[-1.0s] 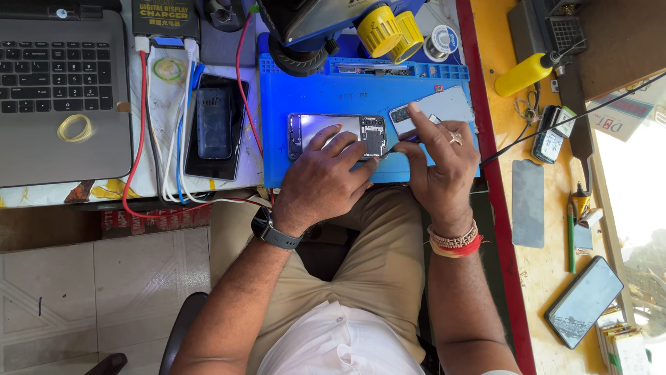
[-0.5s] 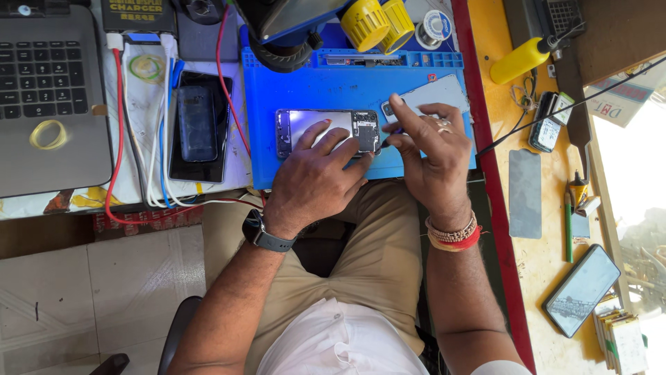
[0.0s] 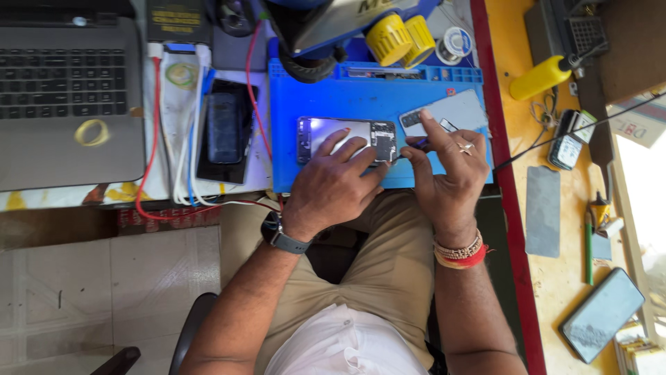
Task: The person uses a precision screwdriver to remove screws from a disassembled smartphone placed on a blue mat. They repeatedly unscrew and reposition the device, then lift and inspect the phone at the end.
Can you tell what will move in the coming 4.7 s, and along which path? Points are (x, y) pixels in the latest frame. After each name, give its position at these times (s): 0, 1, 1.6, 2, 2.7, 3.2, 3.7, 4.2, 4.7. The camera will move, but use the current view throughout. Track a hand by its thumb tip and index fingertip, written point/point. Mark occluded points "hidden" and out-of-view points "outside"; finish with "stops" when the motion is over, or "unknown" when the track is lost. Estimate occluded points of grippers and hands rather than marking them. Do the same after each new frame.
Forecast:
disassembled smartphone: (347, 141) (340, 131) (340, 131) (340, 131) (340, 131) (341, 136) (361, 170) (358, 227) (338, 240)
precision screwdriver: (414, 150) (362, 75) (358, 79) stops
left hand: (380, 190)/(387, 167) (349, 280)/(347, 271) (422, 292)/(419, 285) (369, 293)/(365, 283) (336, 173)/(336, 139) (329, 165)/(323, 114) (356, 165)/(340, 161) (339, 212)/(354, 199) (299, 217)/(358, 200)
right hand: (407, 146)/(425, 112) (371, 84)/(378, 71) outside outside (423, 184)/(428, 182) (374, 211)/(380, 209) (374, 209)/(374, 188) (381, 226)/(375, 225) (367, 235)/(355, 232)

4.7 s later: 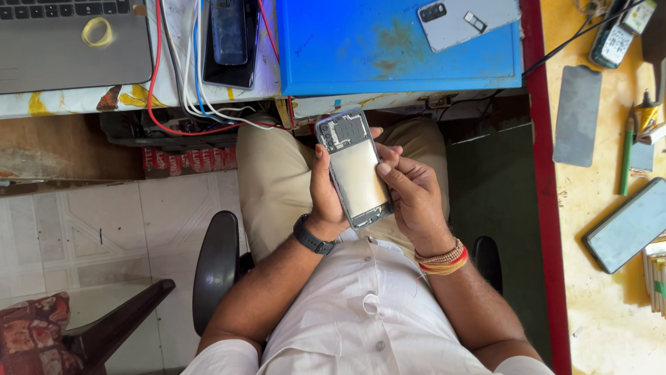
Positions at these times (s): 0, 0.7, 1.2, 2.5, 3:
disassembled smartphone: (355, 168) (330, 148) (327, 151) (353, 158) (362, 153)
left hand: (313, 145)/(377, 129) (280, 134)/(348, 106) (279, 136)/(347, 100) (364, 160)/(355, 133) (370, 153)/(359, 122)
right hand: (386, 168)/(373, 165) (389, 181)/(369, 176) (338, 220)/(342, 192) (377, 180)/(383, 160) (384, 172)/(392, 152)

